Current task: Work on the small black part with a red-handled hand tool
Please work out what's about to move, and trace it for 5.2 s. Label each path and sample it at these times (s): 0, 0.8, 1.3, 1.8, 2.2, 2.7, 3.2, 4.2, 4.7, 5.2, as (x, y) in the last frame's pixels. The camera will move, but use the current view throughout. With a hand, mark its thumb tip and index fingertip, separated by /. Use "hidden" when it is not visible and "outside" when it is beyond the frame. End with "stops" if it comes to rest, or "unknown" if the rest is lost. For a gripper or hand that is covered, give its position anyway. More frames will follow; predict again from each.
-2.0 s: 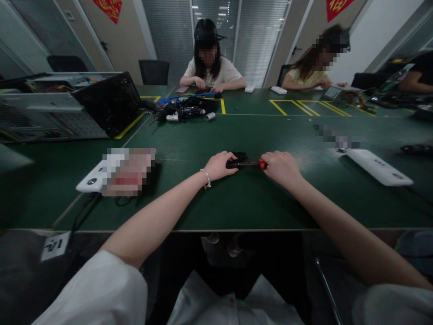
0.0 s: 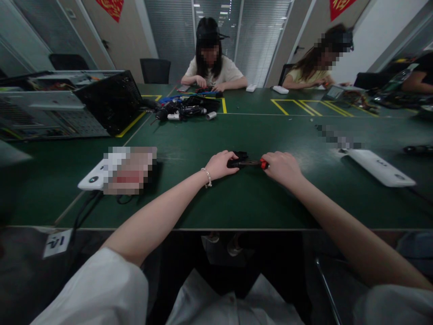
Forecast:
red-handled pliers: (262, 163) (262, 164) (262, 164) (262, 164) (262, 164) (262, 164) (263, 163) (269, 158) (269, 160) (285, 147)
right hand: (265, 165)/(265, 165) (265, 165)/(264, 164) (265, 165)/(264, 164) (266, 165)/(264, 164) (265, 165)/(264, 164) (266, 164)/(265, 164) (267, 164)/(265, 163) (270, 161)/(269, 160) (266, 163)/(266, 161) (277, 149)/(274, 145)

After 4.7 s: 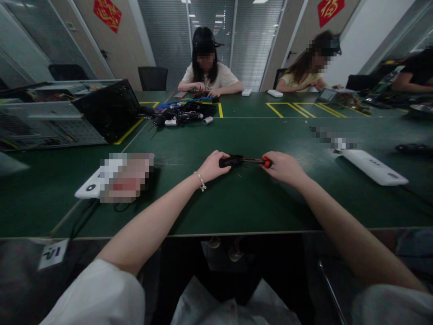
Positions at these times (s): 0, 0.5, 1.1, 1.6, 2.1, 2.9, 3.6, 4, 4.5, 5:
red-handled pliers: (266, 162) (280, 149) (279, 151) (282, 147) (264, 134) (253, 154) (253, 157) (240, 155) (248, 159) (256, 160)
small black plastic part: (227, 162) (231, 168) (238, 170) (230, 168) stops
black plastic cover: (237, 158) (237, 158) (237, 158) (237, 158) (237, 158) (237, 158) (237, 158) (240, 156) (242, 155) (246, 153)
left hand: (230, 168)/(229, 159) (237, 174)/(238, 165) (244, 177)/(246, 168) (236, 173)/(235, 165) (234, 176)/(234, 167) stops
right hand: (263, 166)/(263, 164) (273, 152)/(269, 148) (280, 149)/(271, 147) (284, 141)/(272, 139) (257, 136)/(255, 134) (250, 157)/(245, 152) (252, 160)/(247, 155) (245, 161)/(231, 154) (254, 162)/(240, 158) (260, 164)/(250, 162)

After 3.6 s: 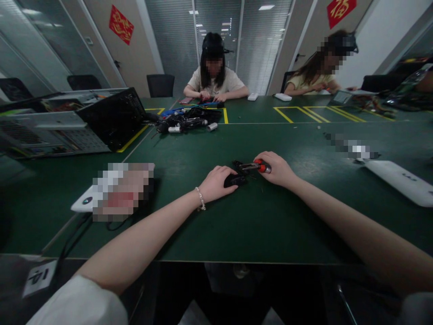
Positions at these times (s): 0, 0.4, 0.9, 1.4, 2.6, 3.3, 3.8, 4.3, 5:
red-handled pliers: (260, 167) (246, 166) (255, 169) (264, 171) (256, 173) stops
black plastic cover: (239, 167) (243, 166) (248, 165) (252, 163) stops
right hand: (259, 170)/(254, 165) (252, 172)/(236, 164) (262, 173)/(246, 168) (268, 176)/(257, 172) (256, 174)/(255, 168) (257, 175)/(255, 169) (256, 175)/(254, 169) (257, 175)/(254, 170) (253, 180)/(254, 169)

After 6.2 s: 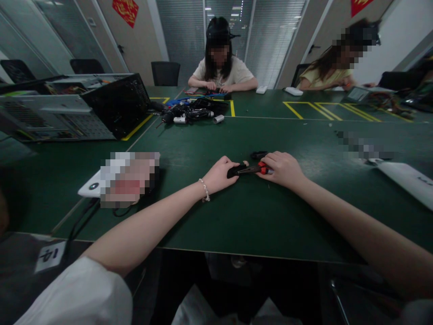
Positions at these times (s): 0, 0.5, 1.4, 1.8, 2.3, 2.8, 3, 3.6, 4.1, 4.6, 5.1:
right hand: (258, 172)/(263, 165) (259, 172)/(262, 165) (261, 170)/(262, 164) (265, 168)/(262, 164) stops

